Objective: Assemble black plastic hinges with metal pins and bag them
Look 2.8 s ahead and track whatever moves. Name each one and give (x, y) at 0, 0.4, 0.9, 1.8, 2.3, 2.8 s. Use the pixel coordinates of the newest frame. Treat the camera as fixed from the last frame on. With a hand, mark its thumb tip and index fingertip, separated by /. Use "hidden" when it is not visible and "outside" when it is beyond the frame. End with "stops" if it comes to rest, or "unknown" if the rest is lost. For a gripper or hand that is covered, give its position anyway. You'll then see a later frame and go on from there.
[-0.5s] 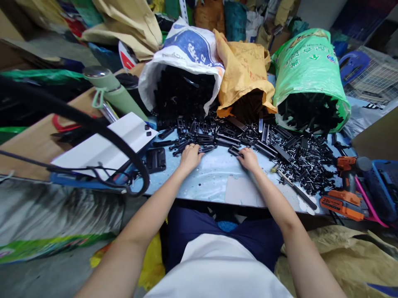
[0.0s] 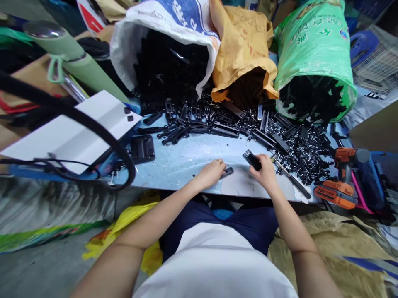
black toothed hinge body: (252, 160) (251, 164) (258, 163) (225, 160) (226, 153) (230, 164)
black slotted hinge arm: (226, 172) (225, 167) (225, 169) (210, 168) (214, 161) (215, 155)
left hand: (225, 173)/(226, 169) (227, 179)/(225, 164) (224, 174)/(225, 166) (199, 170)/(209, 166) (204, 164)/(212, 159) (212, 161)/(215, 153)
right hand: (252, 163)/(252, 155) (242, 177)/(241, 173) (240, 171)/(240, 162) (230, 166)/(225, 159) (231, 158)/(229, 150) (230, 168)/(228, 160)

